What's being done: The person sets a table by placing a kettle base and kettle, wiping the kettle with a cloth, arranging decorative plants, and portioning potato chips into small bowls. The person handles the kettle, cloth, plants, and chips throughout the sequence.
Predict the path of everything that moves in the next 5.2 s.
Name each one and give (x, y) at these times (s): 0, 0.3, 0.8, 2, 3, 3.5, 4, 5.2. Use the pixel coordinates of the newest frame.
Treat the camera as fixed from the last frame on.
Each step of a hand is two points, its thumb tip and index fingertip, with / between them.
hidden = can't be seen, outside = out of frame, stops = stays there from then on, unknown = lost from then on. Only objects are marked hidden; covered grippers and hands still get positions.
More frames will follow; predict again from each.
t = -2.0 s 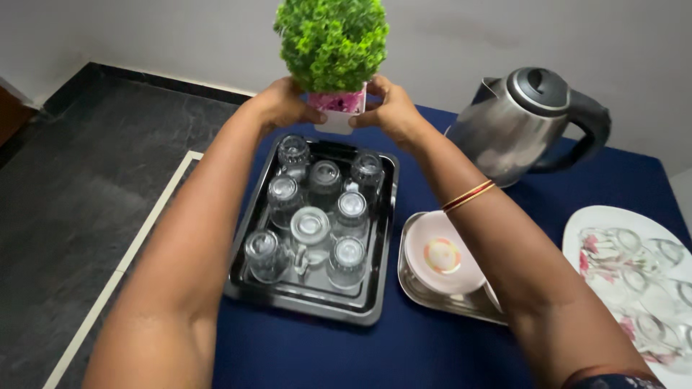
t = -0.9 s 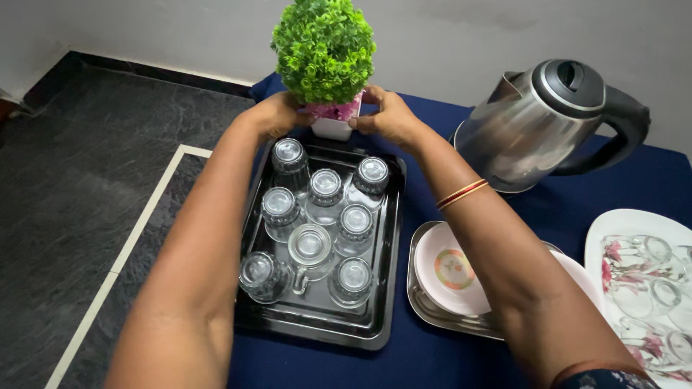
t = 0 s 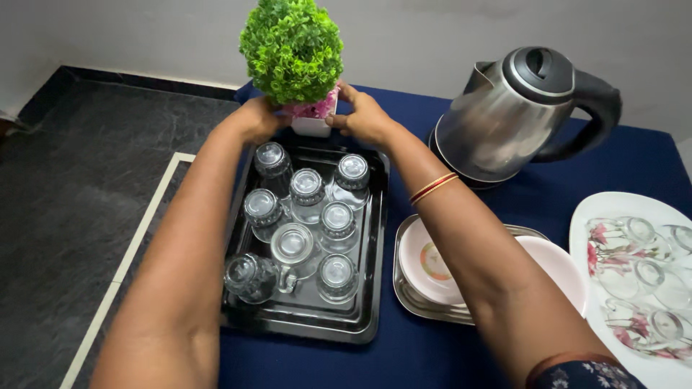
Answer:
green topiary plant in white pot with pink filling: (296, 65) (312, 94) stops
left hand: (289, 121)/(289, 107) (262, 107)/(257, 81) (379, 141)/(371, 107) outside outside outside outside (624, 349)/(599, 258)
right hand: (328, 121)/(332, 81) (336, 109)/(349, 74) (398, 147)/(396, 110) outside outside outside outside outside

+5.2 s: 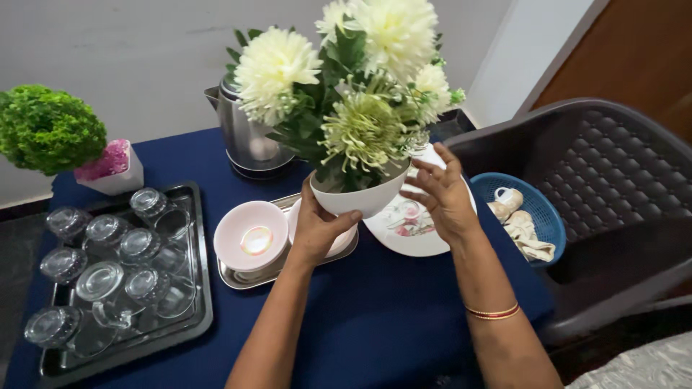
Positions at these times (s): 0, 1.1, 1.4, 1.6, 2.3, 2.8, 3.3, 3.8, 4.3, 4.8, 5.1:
white flowers in round white pot: (355, 113) (404, 65) (412, 59) (396, 61) (384, 74) (385, 75) (386, 74) (385, 76) stops
left hand: (360, 216)/(329, 167) (395, 116)/(373, 92) (397, 111)/(378, 85) (390, 109)/(370, 90) (371, 123)/(359, 109) (367, 116)/(365, 111) (371, 119)/(366, 117) (368, 131)/(362, 124) (453, 181)/(453, 154) (581, 269)/(585, 254) (622, 319)/(624, 304)
right hand: (424, 169)/(430, 147) (472, 120)/(471, 108) (470, 139)/(471, 129) (471, 145)/(472, 135) (468, 148)/(470, 138) (465, 151)/(467, 142) (464, 150)/(465, 142) (461, 151)/(463, 143) (483, 146)/(487, 136) (645, 269)/(655, 262) outside

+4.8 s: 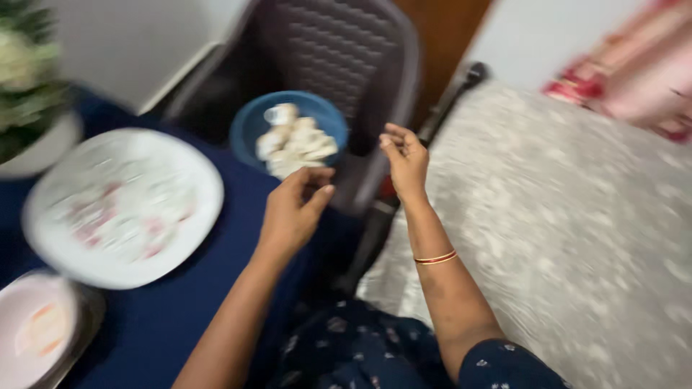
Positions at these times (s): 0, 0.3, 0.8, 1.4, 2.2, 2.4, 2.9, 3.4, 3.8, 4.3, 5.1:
green Lay's chip bag: hidden outside outside (622, 158) outside outside outside outside outside outside outside
left hand: (328, 190)/(326, 173) (384, 201)/(382, 184) (384, 188)/(381, 173) (356, 225)/(352, 202) (21, 352)/outside outside outside outside outside outside outside
right hand: (386, 140)/(389, 128) (602, 186)/(621, 183) outside (623, 168)/(627, 152) (11, 306)/outside outside (20, 235)/(22, 234) (62, 221)/(66, 218) (41, 233)/(20, 227) (37, 312)/(35, 309) outside

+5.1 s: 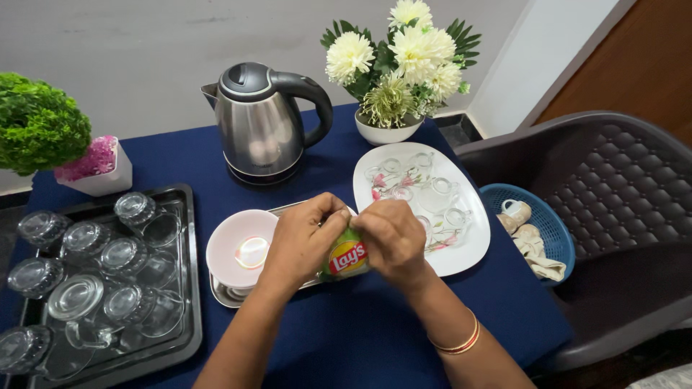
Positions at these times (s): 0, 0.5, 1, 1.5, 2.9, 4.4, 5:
green Lay's chip bag: (348, 251) (337, 243) (361, 238) (374, 236) (340, 202) (339, 255) (328, 261)
left hand: (344, 214)/(344, 219) (343, 227)/(338, 208) (357, 225)/(362, 214) (370, 227)/(371, 214) (346, 229)/(304, 175) (339, 249)/(330, 224) (322, 239)/(314, 240)
right hand: (361, 220)/(360, 218) (356, 220)/(354, 213) (370, 209)/(371, 207) (389, 198)/(388, 199) (371, 202)/(377, 199) (343, 237)/(345, 229) (338, 236)/(340, 235)

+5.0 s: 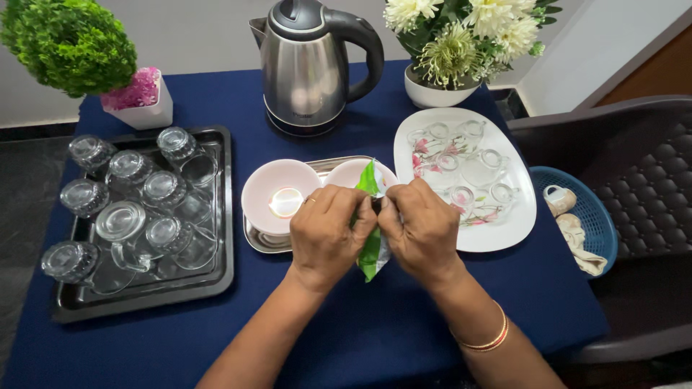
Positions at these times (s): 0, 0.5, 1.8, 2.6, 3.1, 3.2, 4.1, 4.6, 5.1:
green Lay's chip bag: (372, 221) (373, 214) (374, 218) (383, 204) (363, 187) (348, 178) (299, 145) (305, 150) (313, 155)
torn scrap of chip wrapper: hidden (419, 211) hidden (444, 193) (493, 197) (538, 211) hidden hidden hidden
left hand: (370, 198)/(361, 197) (351, 187)/(349, 187) (362, 191)/(356, 184) (339, 179)/(383, 182) (327, 175)/(367, 174) (312, 170)/(355, 166) (260, 143)/(296, 136) (270, 146)/(300, 143) (275, 147)/(308, 147)
right hand: (385, 197)/(388, 196) (388, 199)/(399, 175) (391, 183)/(396, 185) (419, 171)/(420, 172) (512, 166)/(485, 174) (547, 179)/(532, 181) (403, 198)/(404, 166) (329, 181)/(326, 171) (325, 181)/(325, 166)

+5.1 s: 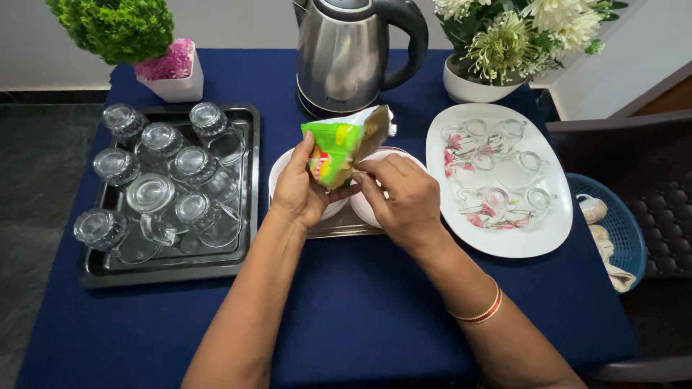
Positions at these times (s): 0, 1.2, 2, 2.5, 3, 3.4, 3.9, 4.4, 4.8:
green Lay's chip bag: (344, 146) (361, 158) (339, 138) (288, 115) stops
handful of potato chips: hidden hidden (393, 147) (397, 183) (388, 188) stops
left hand: (306, 134)/(338, 137) (319, 138)/(335, 138) (296, 134)/(330, 131) (250, 128)/(288, 115) stops
right hand: (357, 175)/(359, 159) (370, 180)/(366, 161) (411, 148)/(412, 140) (406, 178)/(407, 171) (405, 175)/(402, 169) (408, 170)/(406, 165) (418, 167)/(415, 159) (422, 165)/(419, 159) (407, 166)/(405, 157)

